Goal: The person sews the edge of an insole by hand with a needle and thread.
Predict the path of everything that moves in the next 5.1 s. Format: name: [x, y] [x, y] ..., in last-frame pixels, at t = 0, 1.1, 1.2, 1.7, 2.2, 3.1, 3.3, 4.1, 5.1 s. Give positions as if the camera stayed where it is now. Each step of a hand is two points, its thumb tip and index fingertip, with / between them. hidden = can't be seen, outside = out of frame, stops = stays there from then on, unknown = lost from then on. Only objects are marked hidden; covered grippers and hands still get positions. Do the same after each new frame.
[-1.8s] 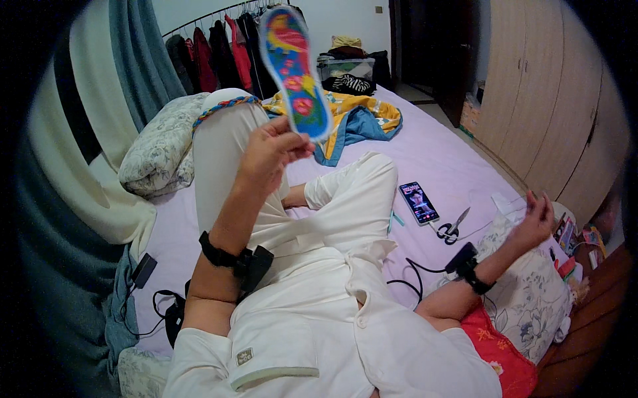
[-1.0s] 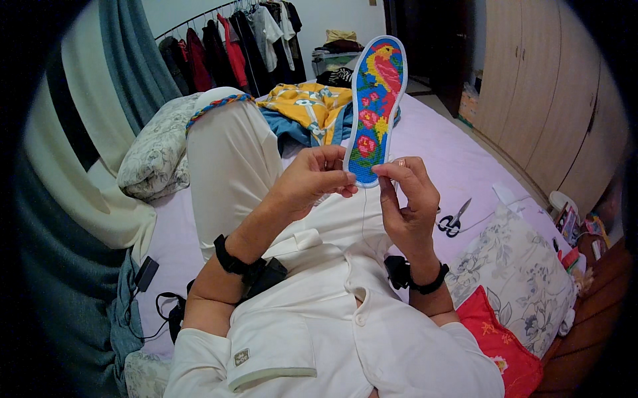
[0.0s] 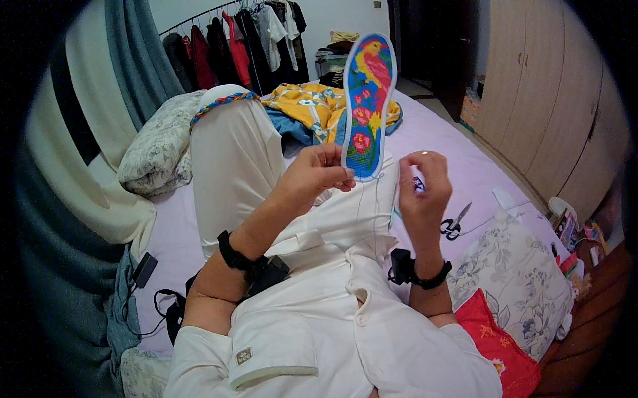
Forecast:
colorful embroidered insole: [367, 104] [260, 56] [228, 53] [316, 85] [352, 100] [355, 102] [356, 102] [361, 100] [346, 94]
needle with blue thread: [400, 162] [504, 172] [512, 178] [446, 167] [366, 185] [365, 187] [365, 187] [365, 175] [480, 162]
left hand: [355, 175]/[358, 164] [265, 105]/[273, 97] [241, 100]/[248, 93] [324, 145]/[328, 129] [356, 177]/[359, 156] [357, 177]/[360, 155] [356, 176]/[360, 155] [358, 172]/[359, 159] [340, 156]/[344, 145]
right hand: [401, 169]/[403, 165] [517, 173]/[516, 167] [525, 183]/[524, 180] [460, 154]/[458, 150] [371, 183]/[360, 182] [372, 185]/[363, 186] [372, 185]/[364, 186] [375, 181]/[378, 172] [492, 170]/[493, 156]

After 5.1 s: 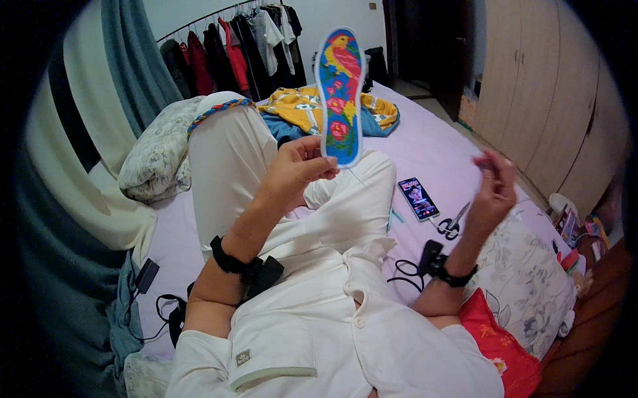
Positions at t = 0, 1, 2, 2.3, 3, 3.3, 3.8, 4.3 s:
colorful embroidered insole: [340, 98] [376, 112] [384, 111] [367, 97] [311, 77] [221, 63] [330, 100] [340, 105]
needle with blue thread: [477, 161] [373, 171] [357, 182] [397, 166] [441, 165] [513, 199] [382, 166] [357, 188]
left hand: [335, 160]/[339, 148] [358, 179]/[361, 166] [360, 182]/[363, 170] [354, 176]/[355, 166] [321, 143]/[326, 134] [245, 105]/[251, 96] [346, 170]/[346, 148] [351, 177]/[354, 152]
right hand: [489, 169]/[490, 155] [386, 185]/[383, 171] [370, 195]/[362, 177] [397, 167]/[397, 169] [466, 156]/[461, 143] [521, 190]/[521, 191] [391, 164]/[386, 161] [366, 184]/[358, 187]

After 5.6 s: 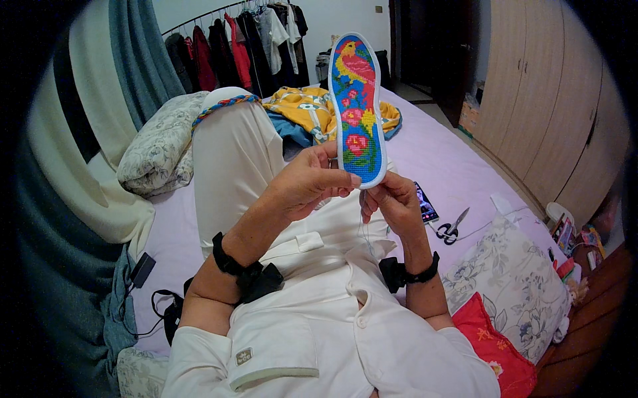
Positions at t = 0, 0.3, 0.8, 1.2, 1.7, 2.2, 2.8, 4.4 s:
colorful embroidered insole: [357, 109] [360, 108] [352, 109] [349, 107] [272, 58] [373, 106] [377, 109] [363, 92]
needle with blue thread: [363, 192] [366, 194] [357, 178] [373, 182] [530, 208] [398, 170] [383, 177] [389, 179]
left hand: [359, 181]/[365, 157] [362, 184]/[369, 164] [351, 179]/[353, 159] [341, 167]/[345, 153] [291, 122]/[289, 111] [361, 180]/[364, 163] [365, 183]/[368, 167] [362, 177]/[366, 168]
right hand: [372, 187]/[363, 190] [372, 184]/[364, 170] [365, 188]/[366, 178] [402, 171]/[399, 167] [545, 206]/[547, 202] [410, 189]/[409, 172] [396, 190]/[393, 177] [407, 159]/[398, 155]

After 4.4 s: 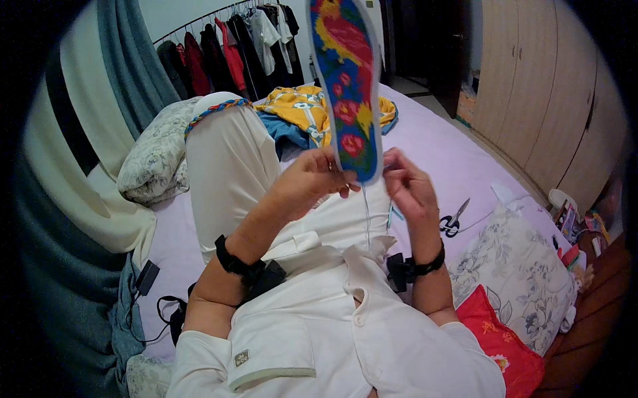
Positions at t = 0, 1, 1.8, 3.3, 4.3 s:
colorful embroidered insole: [348, 88] [330, 94] [343, 107] [258, 80] [364, 105]
needle with blue thread: [383, 174] [359, 184] [357, 188] [539, 214] [373, 166]
left hand: [352, 174]/[356, 164] [346, 176]/[346, 153] [351, 178]/[350, 154] [285, 129]/[284, 118] [353, 175]/[355, 161]
right hand: [400, 153]/[390, 149] [365, 181]/[356, 180] [365, 185]/[356, 186] [556, 211]/[557, 208] [384, 182]/[381, 165]

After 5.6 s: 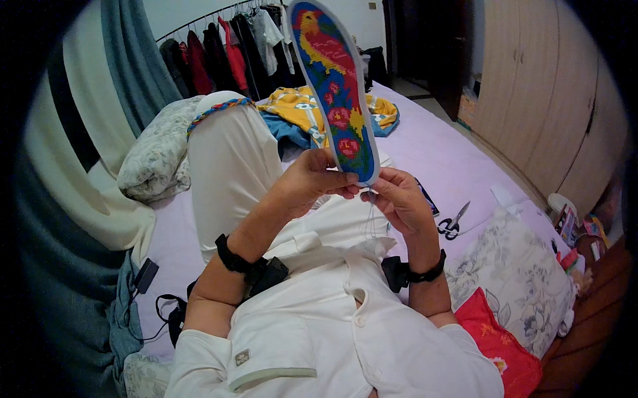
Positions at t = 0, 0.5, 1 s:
colorful embroidered insole: [335, 92] [303, 95] [228, 77]
needle with blue thread: [369, 190] [413, 169] [498, 188]
left hand: [355, 178]/[360, 168] [347, 168]/[352, 158] [259, 110]/[268, 113]
right hand: [375, 178]/[366, 179] [441, 153]/[432, 144] [514, 179]/[512, 179]

